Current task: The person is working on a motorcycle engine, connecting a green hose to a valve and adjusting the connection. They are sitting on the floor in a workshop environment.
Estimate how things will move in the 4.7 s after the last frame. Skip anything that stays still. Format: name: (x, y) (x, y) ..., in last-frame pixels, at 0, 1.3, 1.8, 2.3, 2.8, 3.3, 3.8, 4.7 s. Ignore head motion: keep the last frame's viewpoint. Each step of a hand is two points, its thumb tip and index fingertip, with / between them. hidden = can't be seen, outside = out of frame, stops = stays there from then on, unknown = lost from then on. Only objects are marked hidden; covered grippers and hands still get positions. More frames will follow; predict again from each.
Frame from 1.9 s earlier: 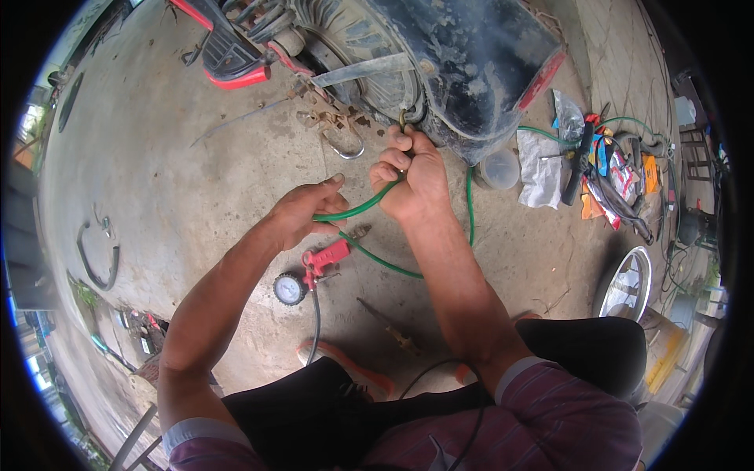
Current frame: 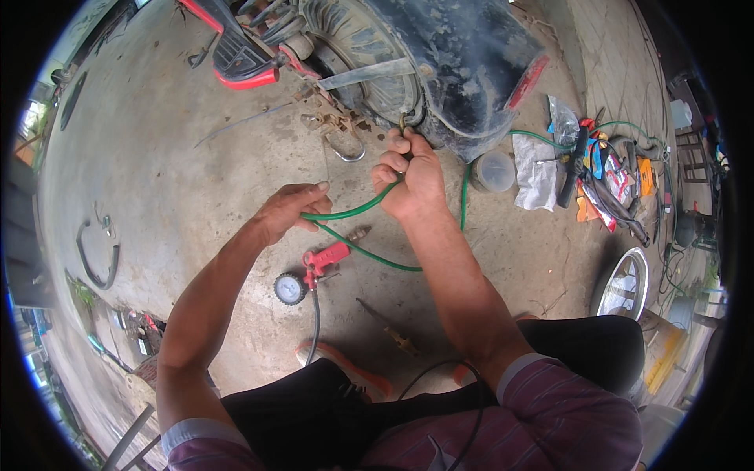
green air hose: (344, 214) (344, 199) (329, 211) (333, 214) (334, 218) (335, 221) (336, 221) (365, 233)
left hand: (323, 185)/(326, 201) (290, 185)/(284, 195) (273, 208)/(269, 203) (278, 203)/(276, 203) (279, 199)/(282, 203) (287, 196)/(291, 194) (257, 197)/(274, 177) (403, 151)/(403, 165)

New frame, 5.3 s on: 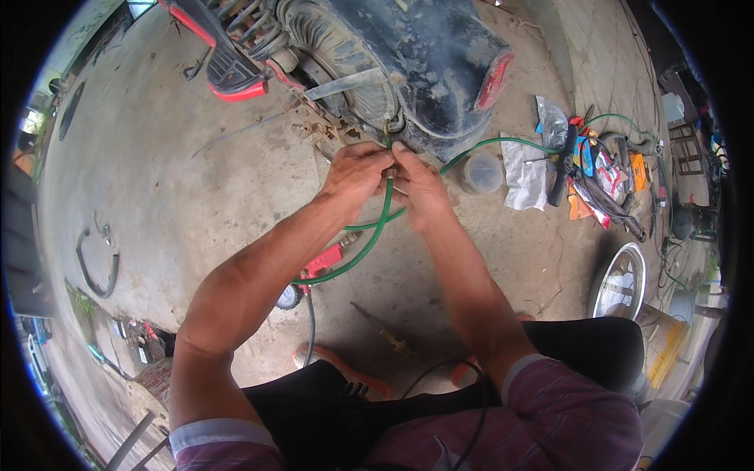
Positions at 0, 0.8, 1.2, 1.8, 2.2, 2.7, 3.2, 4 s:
green air hose: (365, 250) (367, 246) (369, 253) (371, 246) (372, 253) (377, 253) (382, 258) (381, 271)
left hand: (392, 153)/(396, 160) (393, 153)/(395, 159) (394, 153)/(396, 160) (395, 143)/(392, 154) (393, 143)/(393, 152) (392, 143)/(393, 151) (392, 142)/(387, 146) (390, 145)/(387, 148)
right hand: (399, 147)/(392, 153) (405, 149)/(432, 120) (407, 159)/(412, 158) (402, 148)/(394, 160) (402, 148)/(389, 160) (405, 155)/(399, 164) (410, 159)/(413, 173) (401, 167)/(389, 167)

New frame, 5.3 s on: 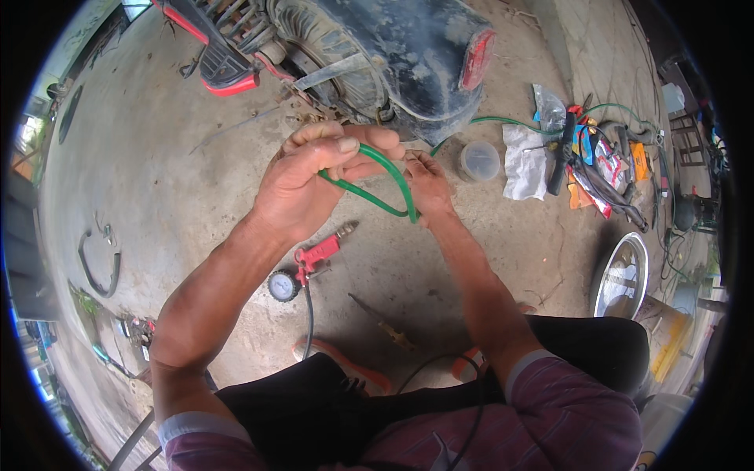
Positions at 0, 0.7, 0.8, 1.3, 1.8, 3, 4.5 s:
green air hose: (389, 168) (356, 259) (355, 259) (359, 259) (384, 221) (397, 228) (352, 227)
left hand: (349, 146)/(364, 141) (353, 185)/(349, 197) (352, 184)/(348, 196) (356, 185)/(350, 197) (386, 139)/(378, 143) (396, 154)/(389, 157) (332, 150)/(329, 154)
right hand: (409, 157)/(400, 160) (380, 183)/(378, 185) (383, 181)/(384, 182) (387, 169)/(390, 165) (382, 179)/(382, 184) (393, 170)/(389, 174) (356, 276)/(374, 276)

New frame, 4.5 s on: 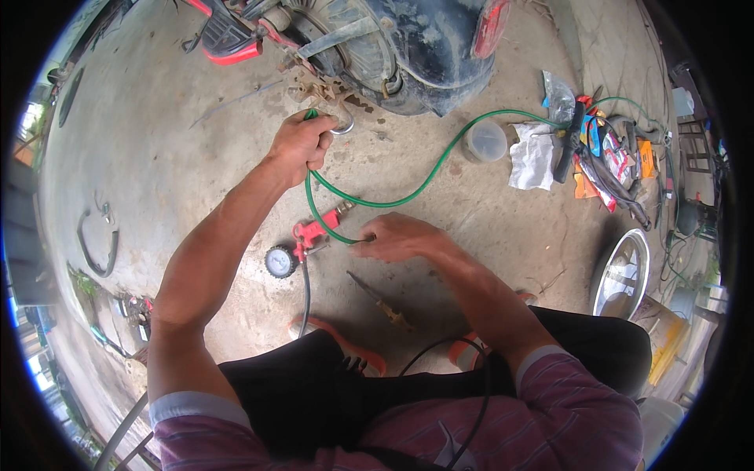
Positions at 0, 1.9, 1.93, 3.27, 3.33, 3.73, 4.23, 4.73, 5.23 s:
green air hose: (353, 200) (376, 165) (376, 165) (359, 192) (360, 191) (363, 187) (360, 187) (350, 202) (340, 212)
left hand: (336, 120)/(332, 125) (386, 85)/(381, 95) (385, 85)/(380, 95) (386, 83)/(381, 90) (387, 82)/(382, 89) (385, 83)/(383, 89) (384, 84)/(381, 92) (334, 128)/(331, 134) (301, 172)/(301, 166)
right hand: (356, 252)/(375, 253) (401, 116)/(387, 122) (401, 114)/(387, 121) (398, 106)/(391, 111) (398, 105)/(391, 110) (395, 100)/(387, 107) (391, 95)/(389, 101) stops

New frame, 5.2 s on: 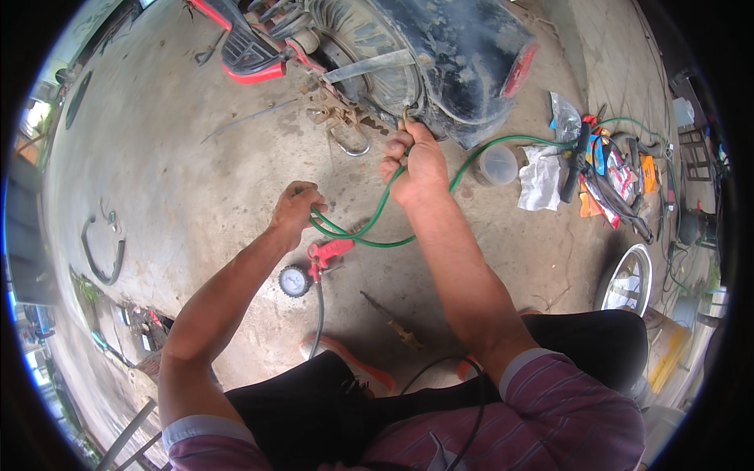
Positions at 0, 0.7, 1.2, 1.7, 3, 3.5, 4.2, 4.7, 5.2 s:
left hand: (315, 194)/(315, 188) (325, 197)/(326, 191) (325, 194)/(328, 190) (322, 201)/(329, 193) (322, 199)/(331, 193) (323, 199)/(331, 193) (323, 199)/(332, 194) (323, 199)/(332, 193) (335, 195)/(336, 189)

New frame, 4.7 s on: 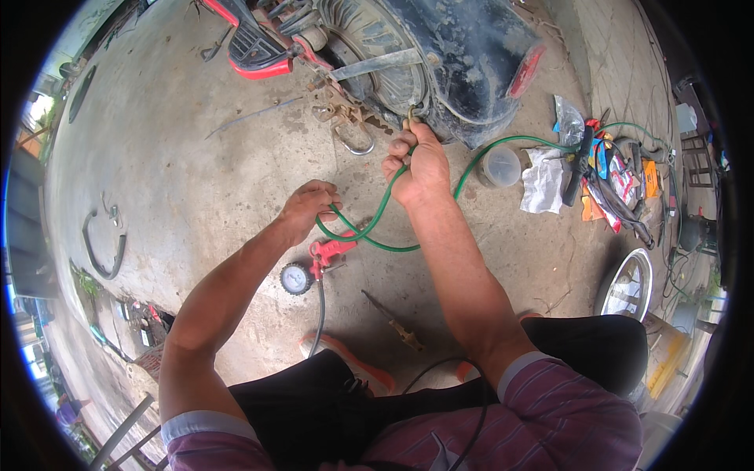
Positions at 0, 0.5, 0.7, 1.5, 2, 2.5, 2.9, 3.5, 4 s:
green air hose: (360, 235) (366, 231) (377, 226) (390, 215) (388, 218) (370, 232) stops
left hand: (327, 197)/(336, 191) (339, 193)/(340, 187) (340, 188)/(343, 190) (347, 183)/(352, 187) (348, 183)/(354, 187) (341, 188)/(344, 184) (335, 190)/(341, 184) stops
right hand: (413, 120)/(410, 127) (418, 118)/(416, 123) (418, 117)/(416, 120) (427, 111)/(430, 122) (427, 113)/(426, 119) (417, 119)/(414, 122) stops

